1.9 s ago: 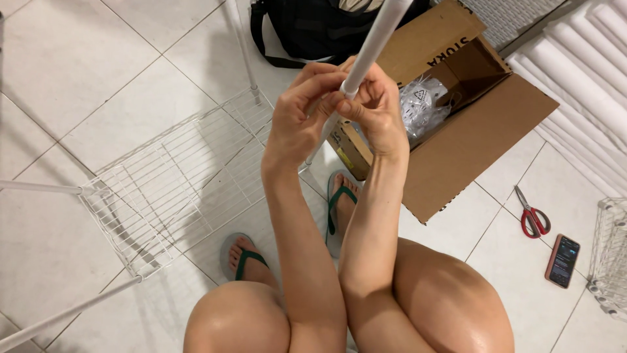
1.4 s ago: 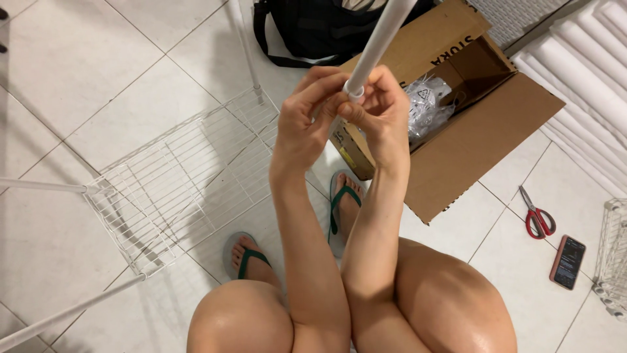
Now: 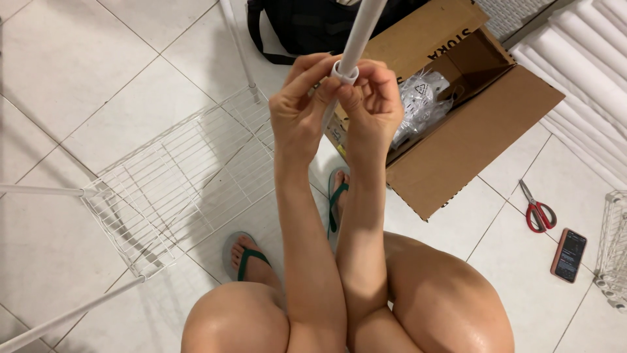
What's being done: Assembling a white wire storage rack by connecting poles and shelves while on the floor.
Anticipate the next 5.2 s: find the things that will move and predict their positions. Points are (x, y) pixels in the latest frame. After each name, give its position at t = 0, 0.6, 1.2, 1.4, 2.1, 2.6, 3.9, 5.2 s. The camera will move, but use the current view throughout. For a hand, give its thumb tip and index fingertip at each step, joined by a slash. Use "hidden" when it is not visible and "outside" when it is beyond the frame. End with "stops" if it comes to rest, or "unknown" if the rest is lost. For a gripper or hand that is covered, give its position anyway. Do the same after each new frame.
white plastic pole sleeve clip: (344, 74) (341, 71) (336, 67) (335, 68) (327, 70) (324, 92) stops
left hand: (337, 80)/(338, 59) (361, 77)/(342, 53) (341, 64)/(336, 51) (337, 66)/(332, 51) (331, 67)/(332, 50) (193, 135)/(176, 101) outside outside
right hand: (342, 85)/(355, 71) (356, 76)/(352, 77) (360, 79)/(349, 68) (353, 93)/(346, 83) (344, 68)/(337, 47) (291, 124)/(299, 125) outside outside

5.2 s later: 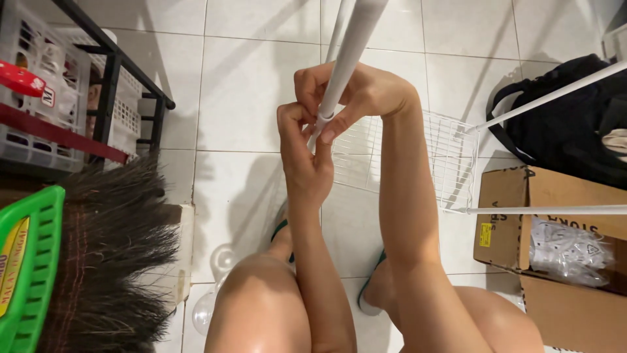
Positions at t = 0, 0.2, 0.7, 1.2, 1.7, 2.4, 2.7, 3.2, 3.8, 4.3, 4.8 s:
white plastic pole sleeve clip: (325, 120) (320, 119) (323, 109) (337, 117) (334, 121) (342, 119) (345, 118) (336, 118) (334, 112) stops
left hand: (327, 122)/(313, 115) (329, 120)/(311, 117) (323, 114)/(310, 110) (330, 115)/(317, 112) (327, 123)/(314, 113) (323, 113)/(319, 93) (332, 108)/(344, 82) (326, 107)/(342, 104) (306, 84)/(329, 87) outside outside
right hand: (326, 143)/(323, 117) (326, 141)/(321, 115) (324, 108)/(321, 97) (324, 113)/(320, 103) (321, 125)/(318, 104) (334, 120)/(335, 96) (331, 120)/(334, 100) (328, 125)/(314, 119) (322, 121)/(312, 114) outside outside

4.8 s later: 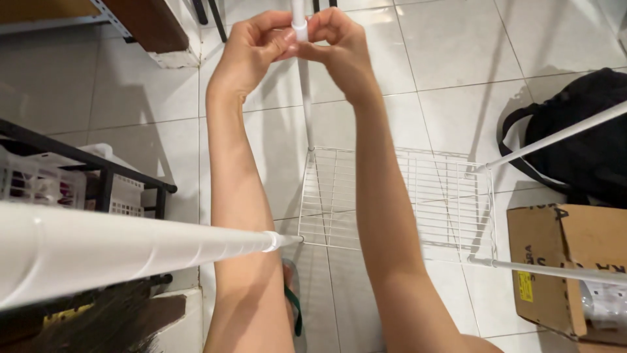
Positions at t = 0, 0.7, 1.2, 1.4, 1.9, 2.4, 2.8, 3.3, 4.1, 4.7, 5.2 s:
white plastic pole sleeve clip: (300, 30) (301, 28) (298, 24) (294, 21) (287, 19) (288, 16) (288, 18) hidden hidden (285, 30) (286, 31)
left hand: (292, 32)/(296, 20) (294, 26)/(299, 8) (305, 25)/(276, 45) (310, 26)/(291, 37) (297, 24)/(307, 21) (296, 11)/(298, 2) (303, 15)/outside (302, 22)/(312, 36) (297, 21)/(300, 35) (283, 41)/(285, 26) (282, 38)/(281, 28)
right hand: (292, 43)/(309, 32) (292, 44)/(308, 33) (304, 28)/(308, 31) (303, 26)/(308, 29) (297, 47)/(282, 53) (287, 61)/(288, 41) (287, 65)/(288, 43) (300, 56)/(286, 52) (290, 63)/(287, 46) (289, 40)/(288, 35) (286, 40)/(287, 27)

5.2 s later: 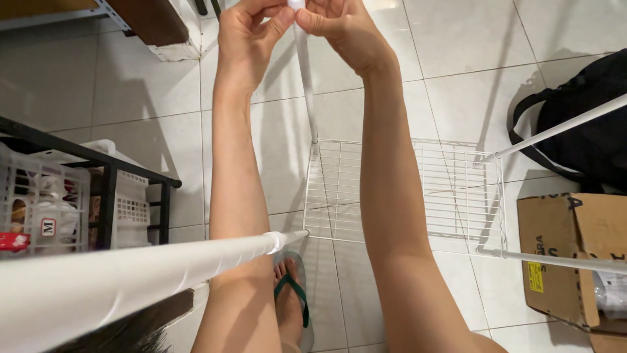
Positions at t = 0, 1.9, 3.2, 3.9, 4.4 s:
left hand: (291, 12)/(289, 2) (294, 2)/(278, 22) (290, 9)/(294, 28) (314, 2)/(318, 8) outside
right hand: (296, 14)/(297, 0) (306, 7)/(294, 14) (294, 41)/(289, 58) (306, 41)/(294, 65) (296, 51)/(287, 42)

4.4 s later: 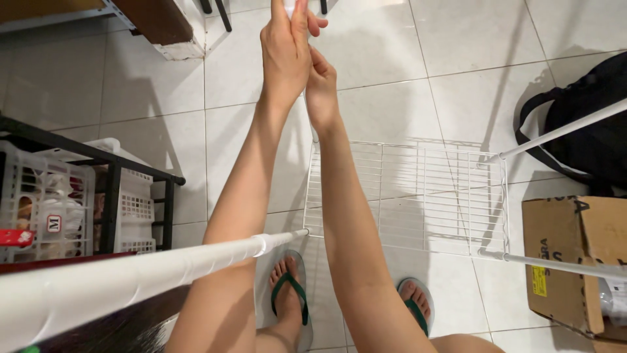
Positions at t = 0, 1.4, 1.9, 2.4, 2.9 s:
left hand: (304, 4)/outside outside outside outside outside
right hand: (300, 56)/(291, 46) outside outside unknown

